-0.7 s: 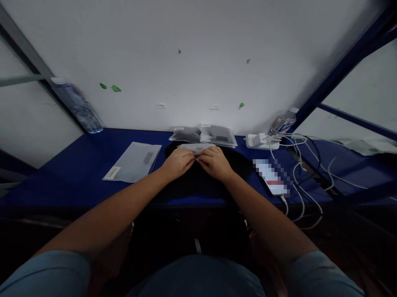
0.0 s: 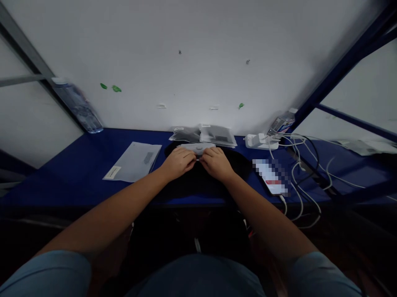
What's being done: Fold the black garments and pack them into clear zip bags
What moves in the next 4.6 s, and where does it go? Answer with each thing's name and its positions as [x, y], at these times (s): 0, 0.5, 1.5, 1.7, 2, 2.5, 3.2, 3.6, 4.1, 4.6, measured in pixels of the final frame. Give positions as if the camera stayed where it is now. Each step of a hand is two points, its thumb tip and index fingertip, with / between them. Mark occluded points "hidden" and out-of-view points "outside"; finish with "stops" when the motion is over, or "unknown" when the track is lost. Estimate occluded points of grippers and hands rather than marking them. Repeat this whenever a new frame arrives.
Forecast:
clear zip bag with logo: [197, 149] [198, 149] [193, 152] [193, 152] [193, 150] [187, 152] [183, 163] [186, 166] stops
black garment: hidden hidden [201, 162] [202, 161] [198, 162] [200, 164] [201, 167] [208, 168] [199, 165] [199, 165]
left hand: [196, 161]/[197, 161] [191, 159]/[192, 160] [194, 168]/[200, 152] [193, 163]/[198, 152] [189, 157]/[192, 147] [194, 160]/[195, 156] [179, 147]/[181, 148] [183, 154]/[184, 147] [181, 157]/[178, 152] [179, 151]/[180, 152]
right hand: [200, 160]/[201, 162] [203, 158]/[204, 161] [201, 168]/[203, 156] [203, 162]/[206, 153] [201, 165]/[204, 170] [197, 171]/[191, 159] [202, 166]/[185, 167] [211, 166]/[193, 167] [224, 166]/[211, 165] [211, 166]/[205, 158]

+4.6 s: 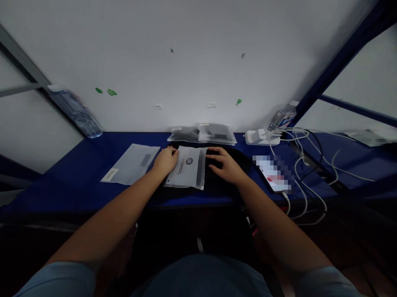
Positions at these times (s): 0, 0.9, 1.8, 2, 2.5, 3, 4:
clear zip bag with logo: [186, 167] hidden [133, 159] stops
black garment: [210, 168] [210, 168] [210, 168] [210, 168] [196, 165] stops
right hand: [209, 165]/[203, 157] [220, 160]/[209, 151] [209, 172]/[199, 155] [207, 168]/[194, 152] [197, 175]/[198, 151] [200, 160]/[209, 147] [179, 184]/[180, 164]

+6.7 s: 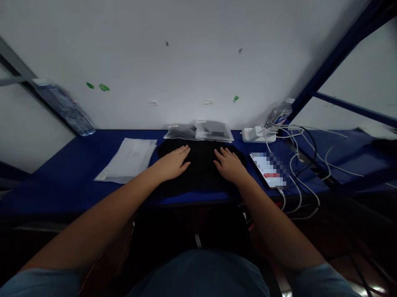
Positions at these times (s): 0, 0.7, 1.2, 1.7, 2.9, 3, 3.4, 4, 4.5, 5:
black garment: [202, 164] [196, 164] [197, 165] [195, 165] [198, 173] [198, 172] [200, 172] [198, 169] stops
left hand: [190, 162]/[192, 148] [163, 149]/[162, 137] [177, 175]/[180, 159] [167, 164]/[176, 156] [167, 185]/[173, 179] [166, 185]/[172, 180] [166, 149]/[167, 149] [182, 147]/[184, 139] [184, 164]/[180, 150] [185, 165]/[181, 150]
right hand: [215, 160]/[215, 149] [217, 161]/[217, 150] [211, 165]/[215, 151] [226, 167]/[215, 157] [234, 184]/[220, 174] [238, 185]/[223, 176] [238, 151]/[234, 150] [218, 148]/[215, 140] [206, 164]/[207, 149] [205, 164]/[207, 151]

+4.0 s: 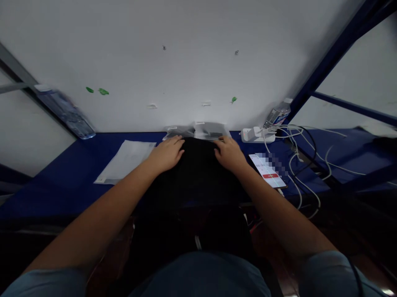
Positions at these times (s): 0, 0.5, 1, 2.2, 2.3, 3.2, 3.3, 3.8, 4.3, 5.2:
clear zip bag with label: [212, 130] [212, 130] [212, 130] [212, 130] [212, 130] [213, 131] [214, 131] [211, 133] [194, 141] [180, 146]
left hand: [181, 150]/[183, 141] [183, 167]/[179, 152] [184, 168]/[180, 153] [204, 154]/[193, 146] [204, 154]/[192, 146] [209, 139]/[211, 133] [210, 139]/[214, 133] [204, 130]/[208, 127] [185, 148]/[192, 139] [203, 156]/[207, 147]
right hand: [216, 150]/[214, 142] [205, 166]/[206, 151] [204, 166]/[206, 153] [212, 157]/[218, 149] [212, 157]/[218, 149] [212, 157]/[217, 147] [212, 157]/[217, 148] [212, 157]/[217, 148] [216, 155]/[218, 142] [208, 153]/[204, 157]

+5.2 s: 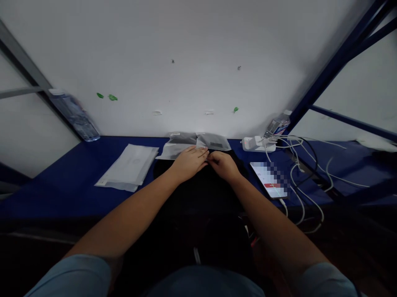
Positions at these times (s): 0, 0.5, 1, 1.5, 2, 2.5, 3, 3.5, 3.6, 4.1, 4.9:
clear zip bag with label: [183, 152] [184, 153] [195, 149] [192, 151] [193, 154] [195, 154] [197, 154] [196, 161] [195, 161] [190, 160] [137, 163]
black garment: hidden hidden hidden hidden hidden hidden [197, 164] [201, 171] [201, 173] [203, 172] [194, 171]
left hand: [205, 162]/[210, 153] [203, 159]/[207, 154] [189, 153]/[195, 149] [173, 157]/[179, 153] [175, 162]/[180, 153] [181, 162]/[187, 154] [190, 168]/[196, 159] [185, 173]/[196, 157] [178, 170]/[194, 154] [170, 161]/[186, 151] [124, 179]/[134, 164]
right hand: [210, 160]/[206, 163] [211, 158]/[207, 161] [217, 153]/[215, 154] [216, 155]/[216, 157] [217, 157]/[218, 158] [214, 164]/[209, 159] [203, 166]/[194, 156] unknown

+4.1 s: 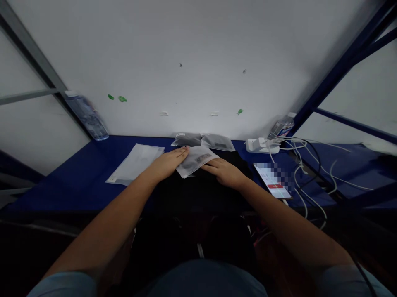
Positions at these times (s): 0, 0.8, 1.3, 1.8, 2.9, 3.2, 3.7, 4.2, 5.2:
clear zip bag with label: [195, 160] [144, 161] [139, 163] stops
black garment: [208, 172] [199, 170] [199, 170] [194, 171] [192, 170] [192, 169] [191, 170] [190, 168] [185, 169]
left hand: [176, 160]/[192, 151] [132, 177]/[141, 163] [163, 168]/[168, 156] [180, 176]/[186, 167] [173, 169]/[186, 163] [177, 161]/[188, 155] [174, 172]/[183, 168] [176, 178]/[182, 171] [174, 176]/[176, 157]
right hand: [216, 171]/[197, 167] [217, 182]/[196, 172] [209, 179]/[186, 176] [211, 177]/[195, 167] [206, 175]/[195, 163] [205, 177]/[194, 168] [209, 171]/[197, 164] [209, 166]/[191, 162] [193, 166]/[187, 162]

